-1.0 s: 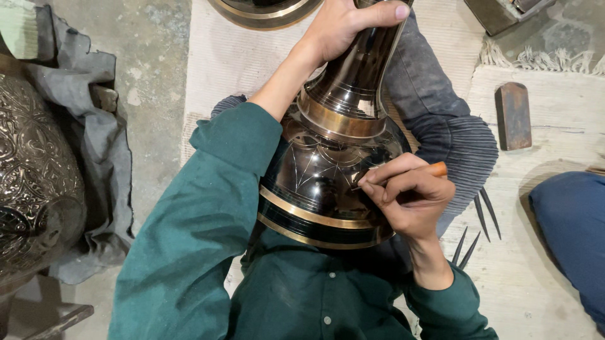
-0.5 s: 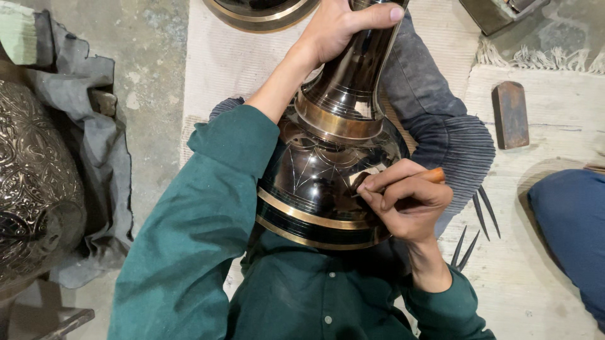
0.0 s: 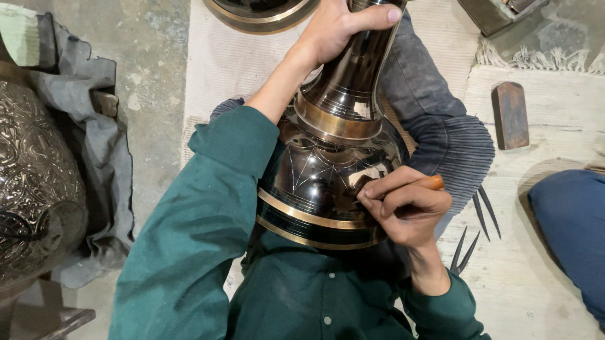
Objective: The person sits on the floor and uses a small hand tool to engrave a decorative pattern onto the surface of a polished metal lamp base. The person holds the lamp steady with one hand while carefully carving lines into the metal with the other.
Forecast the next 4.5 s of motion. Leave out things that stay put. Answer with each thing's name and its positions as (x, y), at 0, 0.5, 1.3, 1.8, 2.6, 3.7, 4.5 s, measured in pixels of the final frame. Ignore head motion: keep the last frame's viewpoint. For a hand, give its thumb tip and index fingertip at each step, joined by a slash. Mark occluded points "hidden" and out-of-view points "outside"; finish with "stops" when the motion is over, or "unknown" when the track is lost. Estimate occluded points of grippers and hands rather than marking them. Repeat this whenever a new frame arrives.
orange-handled engraving tool: (405, 189) (405, 191) hidden hidden (438, 236) (396, 160) (397, 163)
left hand: (388, 18)/(378, 10) (384, 18)/(377, 0) (386, 18)/outside (367, 29)/(383, 5) (400, 50)/(385, 11) (399, 48)/(383, 8) (398, 47)/(383, 16)
right hand: (364, 197)/(381, 212) (361, 198)/(379, 214) (405, 215)/(399, 222) (375, 234)/(374, 244) (405, 244)/(408, 232) (365, 159)/(374, 159) (368, 159)/(378, 166)

